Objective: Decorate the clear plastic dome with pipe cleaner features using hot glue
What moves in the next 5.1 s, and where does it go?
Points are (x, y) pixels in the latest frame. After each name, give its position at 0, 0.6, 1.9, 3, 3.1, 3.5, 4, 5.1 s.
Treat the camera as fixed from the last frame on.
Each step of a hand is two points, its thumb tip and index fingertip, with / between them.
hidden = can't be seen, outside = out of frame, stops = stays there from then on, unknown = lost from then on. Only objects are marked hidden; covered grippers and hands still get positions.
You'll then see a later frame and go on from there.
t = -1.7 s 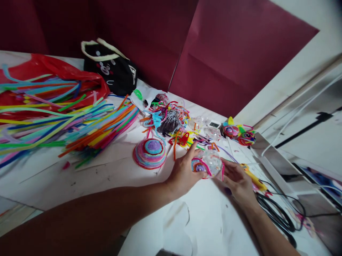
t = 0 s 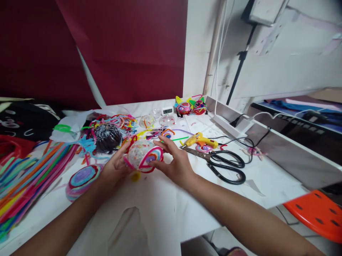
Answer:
pink pipe cleaner eye with purple pupil: (128, 163) (131, 162) (135, 164) (135, 165) (135, 165) (133, 165) (147, 187) (150, 196)
pink pipe cleaner eye with purple pupil: (151, 159) (154, 156) (154, 159) (154, 161) (155, 165) (158, 188) (158, 187) (159, 184)
clear plastic dome with red mouth: (141, 154) (144, 157) (143, 165) (143, 167) (143, 167) (143, 158) stops
left hand: (135, 165)/(131, 142) (137, 166)/(134, 146) (136, 168)/(138, 154) (138, 170)/(139, 155) (137, 169)/(138, 156) (132, 168)/(135, 153) (140, 188)/(147, 172) (146, 194)/(156, 181)
right hand: (149, 164)/(157, 136) (150, 162)/(160, 138) (148, 165)/(156, 147) (151, 163)/(160, 150) (151, 167)/(159, 153) (155, 192)/(154, 182) (157, 175)/(161, 174) (158, 174)/(160, 172)

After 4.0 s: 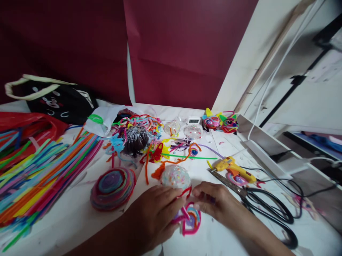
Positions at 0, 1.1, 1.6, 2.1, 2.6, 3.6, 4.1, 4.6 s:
pink pipe cleaner eye with purple pupil: (179, 215) (181, 224) (185, 224) (183, 216) (177, 214) (175, 209) stops
pink pipe cleaner eye with purple pupil: (191, 219) (192, 216) (193, 215) (197, 212) stops
left hand: (176, 219)/(188, 203) (178, 225)/(192, 213) (177, 220)/(193, 213) (177, 219)/(191, 209) (177, 219)/(186, 204) (176, 215)/(188, 207) (176, 219)/(186, 210) (169, 198)/(175, 181)
right hand: (193, 205)/(193, 201) (194, 203)/(193, 199) (194, 202)/(193, 197) (199, 199)/(196, 194) outside outside (220, 210)/(212, 202) (209, 201)/(204, 196)

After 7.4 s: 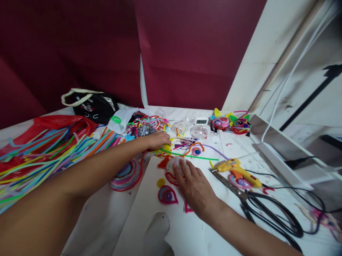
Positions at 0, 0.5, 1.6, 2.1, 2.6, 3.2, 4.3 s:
small green pipe cleaner coil: hidden hidden hidden (150, 140) (158, 136) (184, 153) (180, 163)
red pipe cleaner piece: (155, 148) (155, 148) (154, 143) (154, 138) (162, 141) (188, 166) (216, 156)
left hand: (164, 145)/(170, 148) (163, 136)/(165, 135) (155, 147)/(153, 146) (149, 138)/(151, 137) (159, 133)/(160, 133) (186, 150)/(187, 147) (182, 161)/(181, 160)
right hand: (182, 179)/(174, 166) (182, 180)/(174, 166) (182, 180)/(174, 167) (182, 180)/(174, 166) (179, 181)/(174, 165) (192, 159)/(190, 159) (219, 148)/(215, 146)

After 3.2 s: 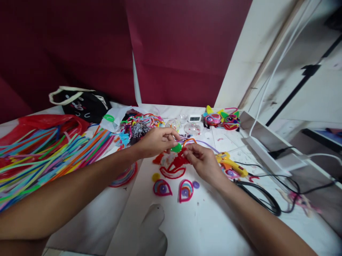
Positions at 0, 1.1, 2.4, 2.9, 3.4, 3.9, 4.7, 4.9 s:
small green pipe cleaner coil: (176, 148) (173, 158) (172, 158) hidden hidden hidden (173, 157) (173, 157)
red pipe cleaner piece: (180, 158) (208, 150) (212, 152) (208, 152) stops
left hand: (178, 144)/(179, 142) (175, 156)/(174, 155) (167, 171)/(178, 161) (166, 170)/(177, 159) (167, 172)/(175, 161) (168, 172)/(175, 158) (163, 162)/(167, 153) (164, 162)/(167, 152)
right hand: (184, 152)/(182, 153) (209, 142)/(206, 141) (191, 156)/(190, 159) (184, 167)/(183, 169) (184, 170)/(183, 173) (185, 168)/(182, 164) (181, 172)/(182, 159) (181, 172)/(183, 158)

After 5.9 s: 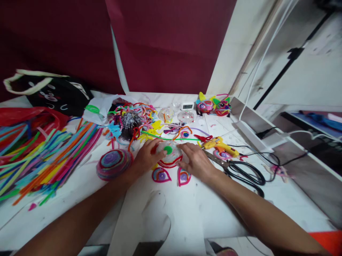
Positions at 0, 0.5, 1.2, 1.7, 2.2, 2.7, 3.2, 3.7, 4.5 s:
small green pipe cleaner coil: (168, 150) (168, 148) (169, 147) (168, 148) (167, 145) (163, 139) (163, 139) (188, 138) (161, 134)
yellow hot glue gun: (220, 144) (220, 144) (220, 144) (220, 144) (214, 142) (217, 136) (213, 123) (204, 121) (211, 126)
left hand: (165, 151)/(162, 141) (166, 150)/(166, 142) (170, 152)/(172, 144) (170, 152)/(172, 146) (167, 147)/(171, 145) (163, 139)/(164, 141) (165, 140)/(164, 147) (189, 140)/(190, 143) (162, 136)/(161, 139)
right hand: (178, 162)/(177, 147) (178, 161)/(177, 147) (263, 151)/(262, 146) (248, 152)/(244, 150) (221, 147)/(225, 150) (229, 140)/(232, 144) (221, 133)/(224, 130) (212, 135)/(210, 132) (208, 138)/(213, 134)

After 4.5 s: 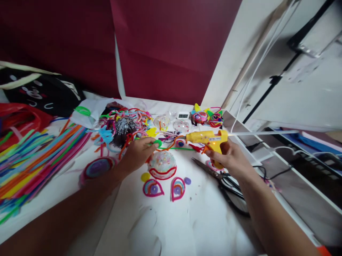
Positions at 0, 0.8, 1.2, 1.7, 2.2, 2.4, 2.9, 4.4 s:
small green pipe cleaner coil: (157, 144) (154, 149) (154, 149) stops
yellow hot glue gun: (210, 139) (189, 160) stops
left hand: (158, 145)/(157, 149) (154, 151)/(155, 154) (154, 151)/(154, 155) (155, 152)/(156, 154) (155, 152)/(154, 158) (155, 152)/(153, 160) (154, 152)/(153, 160) (155, 152)/(155, 158)
right hand: (204, 150)/(209, 146) (189, 171)/(188, 169) (189, 172)/(189, 168) (188, 170)/(189, 167) (188, 171)/(189, 167) (188, 173)/(188, 168) stops

